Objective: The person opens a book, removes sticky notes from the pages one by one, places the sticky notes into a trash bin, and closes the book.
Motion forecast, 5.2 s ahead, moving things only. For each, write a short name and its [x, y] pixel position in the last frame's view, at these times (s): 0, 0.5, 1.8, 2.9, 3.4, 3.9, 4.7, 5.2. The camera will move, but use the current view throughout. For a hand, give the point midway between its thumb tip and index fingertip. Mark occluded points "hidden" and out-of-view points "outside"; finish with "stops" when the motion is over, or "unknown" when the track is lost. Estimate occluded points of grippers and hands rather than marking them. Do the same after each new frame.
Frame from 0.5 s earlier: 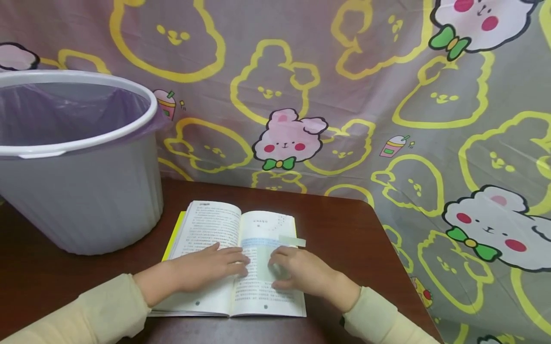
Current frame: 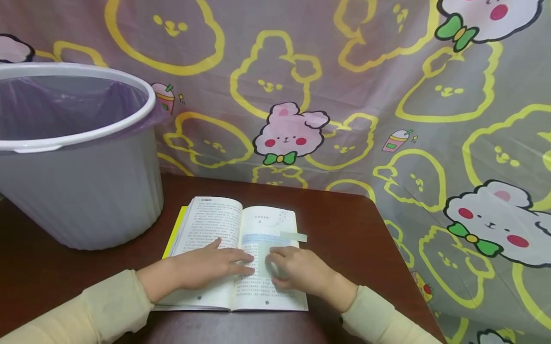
green square sticky note: [269, 260] [268, 257] [276, 248] [284, 239] [293, 236] [298, 233] [306, 201] [277, 149]
left hand: [243, 273] [241, 271] [248, 284] [247, 284] [247, 284] [247, 284] [247, 284] [250, 289]
right hand: [270, 270] [270, 267] [287, 254] [299, 247] [306, 246] [311, 243] [319, 213] [291, 159]

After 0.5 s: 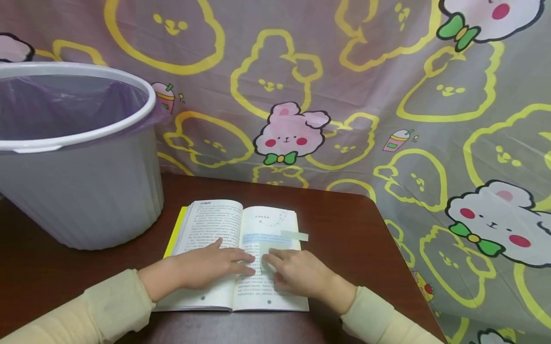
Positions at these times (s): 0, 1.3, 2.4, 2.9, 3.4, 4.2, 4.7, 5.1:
green square sticky note: [269, 258] [278, 249] [286, 240] [294, 237] [299, 233] [307, 201] [278, 149] [203, 92]
left hand: [241, 272] [249, 285] [248, 284] [248, 284] [247, 285] [248, 285] [251, 289] [251, 290]
right hand: [271, 268] [288, 255] [300, 248] [307, 246] [312, 243] [320, 213] [292, 159] [227, 106]

